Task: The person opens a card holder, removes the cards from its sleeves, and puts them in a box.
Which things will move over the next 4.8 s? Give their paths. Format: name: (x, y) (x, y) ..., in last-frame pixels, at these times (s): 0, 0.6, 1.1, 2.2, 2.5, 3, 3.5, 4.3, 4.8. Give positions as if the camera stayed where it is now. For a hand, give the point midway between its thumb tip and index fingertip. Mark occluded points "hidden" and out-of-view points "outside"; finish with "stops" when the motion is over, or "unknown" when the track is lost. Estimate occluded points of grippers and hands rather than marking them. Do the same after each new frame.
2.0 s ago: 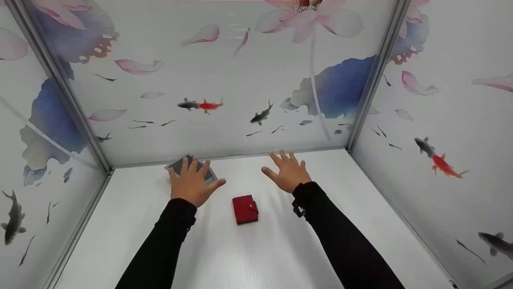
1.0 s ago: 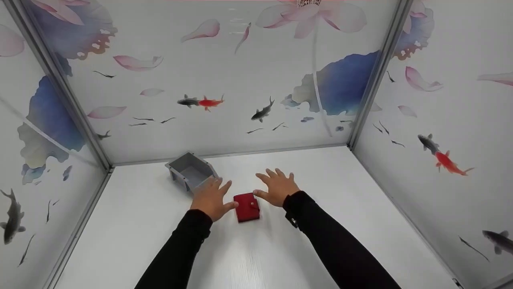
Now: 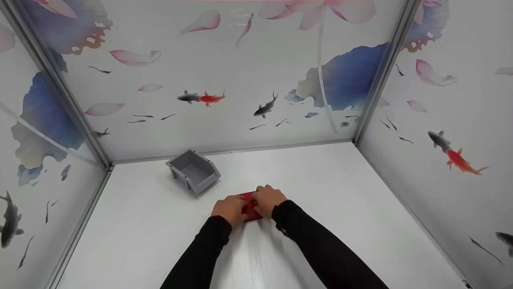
left hand: (251, 214) (247, 217) (248, 215) (249, 212) (251, 216) (258, 212) (242, 201) (239, 208) (252, 209)
right hand: (259, 205) (260, 207) (258, 207) (264, 204) (272, 208) (272, 213) (271, 213) (272, 216) (273, 218)

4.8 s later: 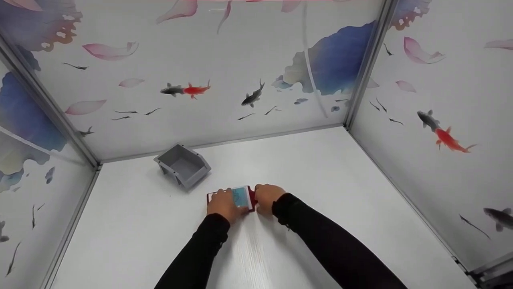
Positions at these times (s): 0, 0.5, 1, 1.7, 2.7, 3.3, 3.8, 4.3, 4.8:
red card holder: (233, 201) (234, 201) (229, 202) (229, 203) (223, 205) stops
teal card: (240, 197) (240, 197) (240, 197) (240, 197) (195, 202) (198, 202) (201, 202) (207, 202) (209, 203)
left hand: (244, 200) (240, 194) (220, 207) (219, 209) stops
right hand: (265, 207) (266, 206) (264, 206) (245, 194) (226, 204) stops

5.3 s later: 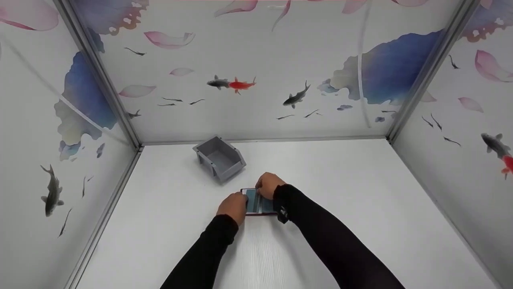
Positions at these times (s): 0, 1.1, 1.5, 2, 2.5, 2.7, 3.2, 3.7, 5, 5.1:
teal card: (252, 201) (268, 184) (249, 166) (231, 166) (225, 166) stops
left hand: (249, 206) (248, 205) (250, 206) (248, 206) (250, 204) (249, 205) (266, 207) (267, 210) (267, 203) (266, 201)
right hand: (261, 192) (277, 176) (256, 161) (237, 166) (234, 168) (241, 174) (276, 195) (281, 203) (272, 201) (271, 200)

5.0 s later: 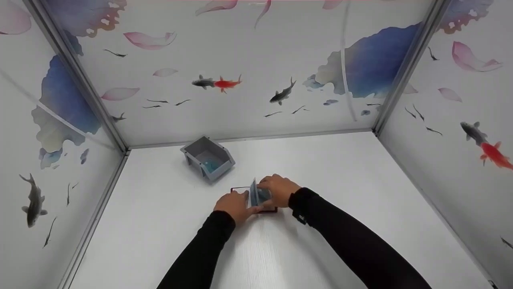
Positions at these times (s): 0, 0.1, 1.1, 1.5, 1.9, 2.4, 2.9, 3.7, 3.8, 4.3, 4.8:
teal card: (254, 194) (252, 194) (244, 200) (245, 200) (250, 199) (255, 186) (226, 162) (210, 166) stops
left hand: (257, 201) (257, 199) (240, 199) (239, 206) stops
right hand: (263, 198) (262, 198) (252, 202) (251, 201) (256, 199) (262, 187) (237, 164) (220, 167) (221, 167) (235, 174) (268, 195)

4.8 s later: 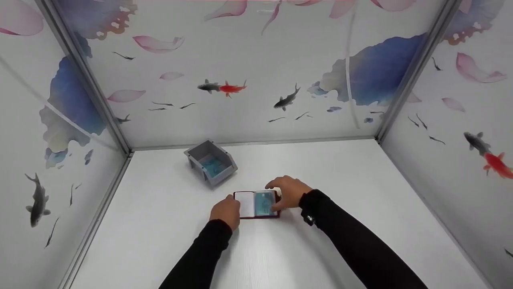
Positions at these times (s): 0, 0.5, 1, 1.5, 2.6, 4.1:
teal card: (265, 203) (264, 203) (264, 203) (264, 202) (249, 205) (248, 205)
right hand: (271, 200) (270, 206) (269, 205) (267, 205) (244, 207) (254, 206)

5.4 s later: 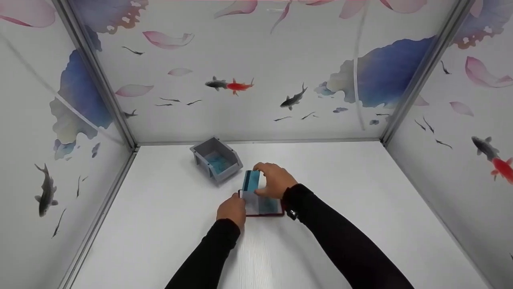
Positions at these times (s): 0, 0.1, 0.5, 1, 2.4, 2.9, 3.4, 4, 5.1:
teal card: (252, 181) (246, 176) (229, 164) (221, 166) stops
teal card: (269, 206) (269, 206) (269, 206) hidden (268, 200) (264, 197) (255, 199) (253, 203) (261, 201)
right hand: (258, 182) (252, 178) (236, 167) (230, 167) (272, 201) (269, 204) (253, 202) (254, 205) (266, 203)

